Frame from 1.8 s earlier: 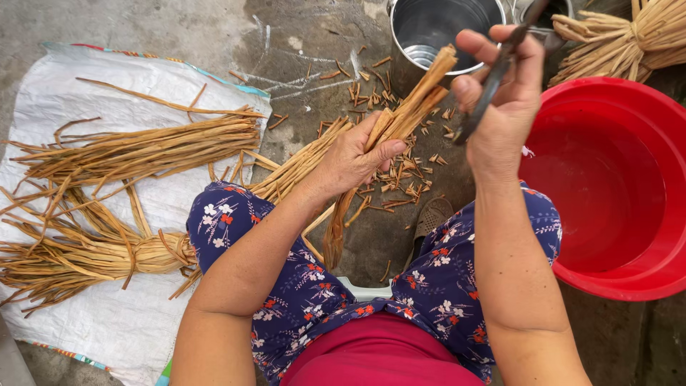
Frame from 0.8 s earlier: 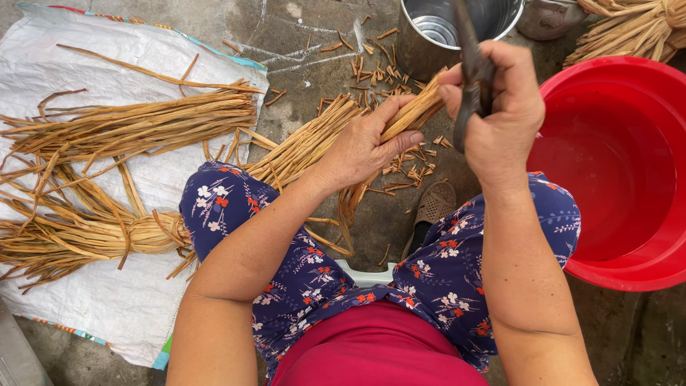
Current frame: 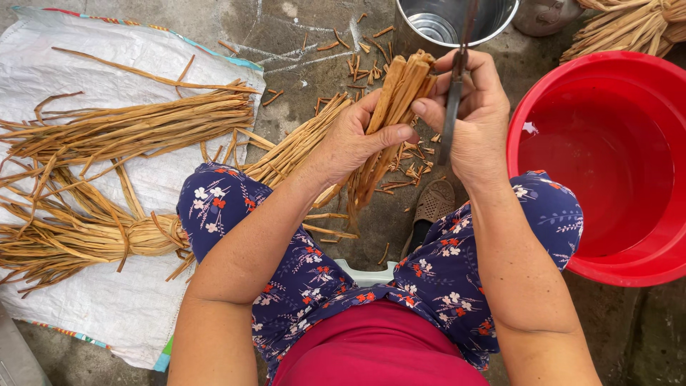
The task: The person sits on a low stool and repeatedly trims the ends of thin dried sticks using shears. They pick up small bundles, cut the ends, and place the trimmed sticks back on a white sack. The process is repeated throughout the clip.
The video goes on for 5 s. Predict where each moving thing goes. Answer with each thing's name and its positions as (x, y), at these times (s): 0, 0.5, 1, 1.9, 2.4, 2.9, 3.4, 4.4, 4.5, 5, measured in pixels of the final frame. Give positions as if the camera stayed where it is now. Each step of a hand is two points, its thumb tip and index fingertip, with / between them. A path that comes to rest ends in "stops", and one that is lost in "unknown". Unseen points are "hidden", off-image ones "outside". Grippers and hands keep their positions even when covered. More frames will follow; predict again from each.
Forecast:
dark metal shears: (459, 66) (475, 66) (475, 65) (394, 104) (397, 105) (444, 92) (463, 79) (391, 99) stops
small bundle of dried sticks: (388, 123) (374, 124) (375, 124) (358, 116) (361, 117) (373, 122) (373, 127) (351, 116) stops
left hand: (405, 127)/(413, 102) (400, 124)/(399, 113) (399, 121)/(399, 110) (371, 91)/(371, 85) (377, 97)/(377, 92) (388, 104)/(390, 89) (392, 112)/(401, 98) (366, 91)/(368, 84) stops
right hand: (414, 104)/(443, 67) (427, 92)/(452, 58) (423, 91)/(449, 57) (358, 143)/(394, 89) (371, 130)/(388, 94) (398, 114)/(422, 90) (421, 102)/(437, 74) (359, 146)/(395, 87) stops

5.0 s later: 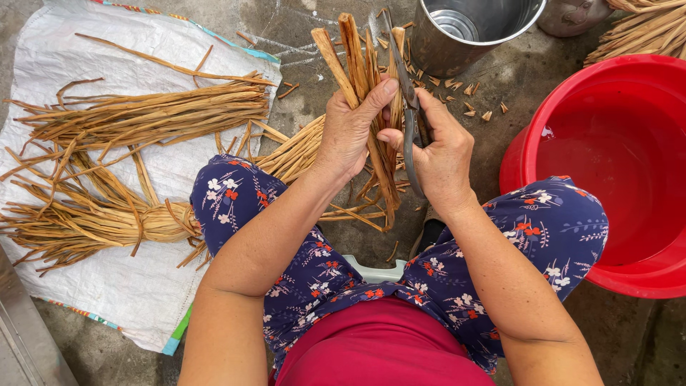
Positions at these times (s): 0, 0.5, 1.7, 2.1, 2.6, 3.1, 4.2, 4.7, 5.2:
dark metal shears: (411, 101) (418, 104) (487, 78) (474, 80) (441, 94) (411, 105) (462, 97) (456, 90) (489, 74)
small bundle of dried sticks: (372, 113) (376, 114) (364, 118) (387, 126) (374, 119) (366, 115) (381, 121) (401, 134) (399, 142)
left hand: (391, 88)/(392, 82) (397, 94)/(397, 90) (393, 95)/(389, 93) (415, 121)/(413, 111) (393, 97)/(396, 91) (384, 88)/(384, 84) (396, 94)/(400, 85) (426, 140)/(426, 104) (408, 118)/(429, 90)
right hand: (375, 137)/(412, 83) (383, 132)/(410, 90) (435, 102)/(460, 74) (422, 110)/(452, 74) (396, 133)/(439, 76) (374, 148)/(414, 94) (418, 112)/(439, 87) (413, 107)/(442, 77) (445, 99)/(460, 69)

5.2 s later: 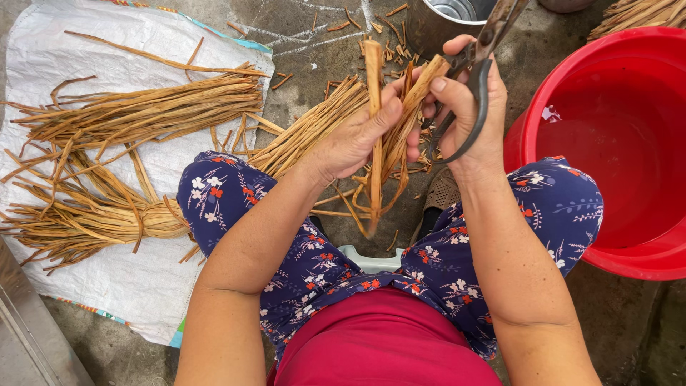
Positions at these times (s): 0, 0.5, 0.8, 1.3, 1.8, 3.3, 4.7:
dark metal shears: (481, 54) (491, 52) (467, 63) (405, 97) (397, 96) (402, 98) (456, 72)
small bundle of dried sticks: (391, 129) (380, 123) (373, 118) (354, 103) (359, 103) (363, 103) (396, 122)
left hand: (398, 103)/(421, 73) (389, 88)/(400, 94) (401, 108)/(401, 94) (365, 68)/(371, 61) (371, 72)/(373, 70) (374, 73)/(377, 73) (425, 128)/(411, 73)
right hand: (436, 82)/(451, 50) (442, 83)/(458, 52) (424, 88)/(441, 57) (369, 137)/(405, 80) (363, 131)/(391, 83) (366, 130)/(391, 91) (411, 92)/(437, 61)

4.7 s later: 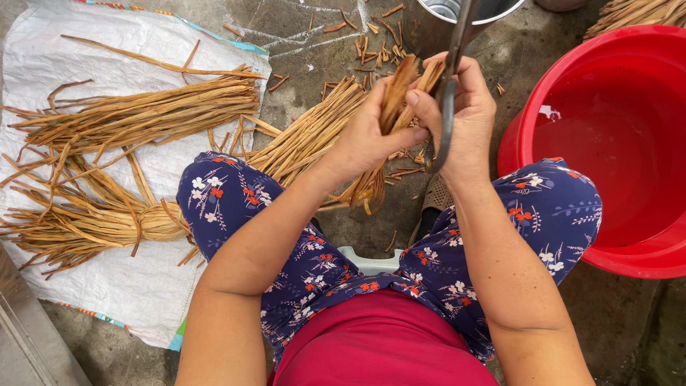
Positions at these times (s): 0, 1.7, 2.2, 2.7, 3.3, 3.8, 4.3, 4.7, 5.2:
dark metal shears: (450, 73) (475, 59) (509, 75) (518, 136) (502, 138) (483, 90) (449, 69) (507, 21) (475, 62)
small bundle of dried sticks: (391, 123) (306, 89) (187, 81) (131, 77) (178, 100) (178, 100) hidden hidden hidden
small bundle of dried sticks: hidden hidden hidden hidden hidden (303, 134) (262, 68) (424, 80) (395, 103)
left hand: (421, 129)/(407, 74) (242, 43)/(278, 47) unknown
right hand: (406, 93)/(431, 62) (458, 71)/(450, 62) (500, 88)/(489, 79) (528, 133)/(526, 119) (498, 137)/(511, 128) (448, 118)/(469, 107) (415, 90)/(428, 62) (426, 76)/(457, 29) (415, 96)/(467, 34)

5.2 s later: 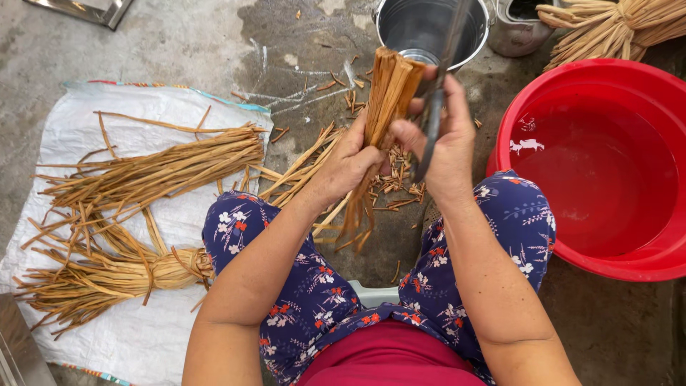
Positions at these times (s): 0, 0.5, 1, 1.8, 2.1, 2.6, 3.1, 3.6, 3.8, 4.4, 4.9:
dark metal shears: (436, 94) (439, 84) (436, 91) (378, 129) (380, 136) (383, 136) (435, 113) (441, 105) (436, 106) (396, 122) (379, 134)
small bundle of dried sticks: (377, 134) (366, 138) (368, 143) (343, 137) (347, 138) (349, 143) (371, 154) (363, 151) (365, 154) (349, 144) (348, 143)
left hand: (382, 153)/(393, 107) (381, 139)/(389, 130) (383, 141)/(387, 134) (351, 117)/(353, 111) (354, 118)/(357, 115) (358, 127)/(361, 123) (390, 147)/(391, 128) (380, 145)/(388, 143) (384, 156)/(391, 145) (362, 130)/(364, 125) (359, 126)/(361, 124)
right hand: (392, 126)/(427, 75) (400, 122)/(422, 72) (399, 116)/(420, 77) (350, 168)/(377, 115) (352, 161)/(372, 123) (360, 157)/(371, 126) (397, 130)/(420, 99) (404, 133)/(412, 96) (401, 136)/(411, 93) (366, 161)/(394, 106) (352, 169)/(378, 124)

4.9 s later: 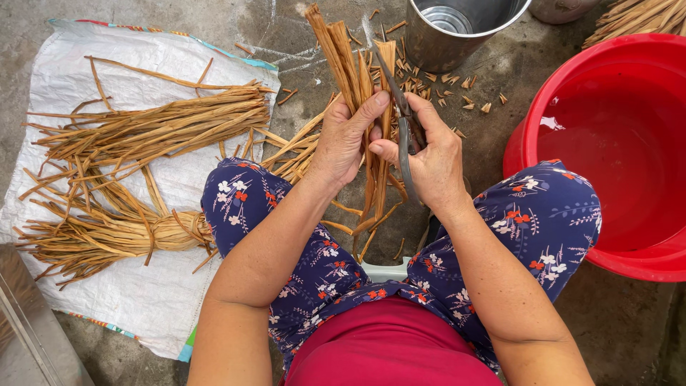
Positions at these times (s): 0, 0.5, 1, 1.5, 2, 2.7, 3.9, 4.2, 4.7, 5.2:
dark metal shears: (403, 109) (415, 109) (448, 103) (475, 86) (452, 103) (408, 112) (450, 114) (461, 100) (475, 95) (487, 85)
small bundle of dried sticks: (367, 116) (371, 118) (385, 126) (393, 132) (377, 132) (365, 120) (375, 130) (404, 140) (394, 144) (371, 138)
left hand: (380, 97)/(383, 95) (386, 104)/(390, 104) (404, 117)/(409, 104) (401, 121)/(413, 111) (404, 125)/(395, 107) (385, 100)/(385, 90) (399, 113)/(396, 102) (427, 145)/(415, 121) (418, 145)/(416, 128) (383, 98)/(385, 102)
right hand: (369, 147)/(402, 96) (388, 134)/(404, 102) (410, 126)/(429, 96) (430, 111)/(452, 79) (414, 116)/(435, 88) (372, 156)/(411, 93) (410, 127)/(433, 93) (414, 119)/(453, 79) (429, 120)/(458, 81) (448, 123)/(460, 84)

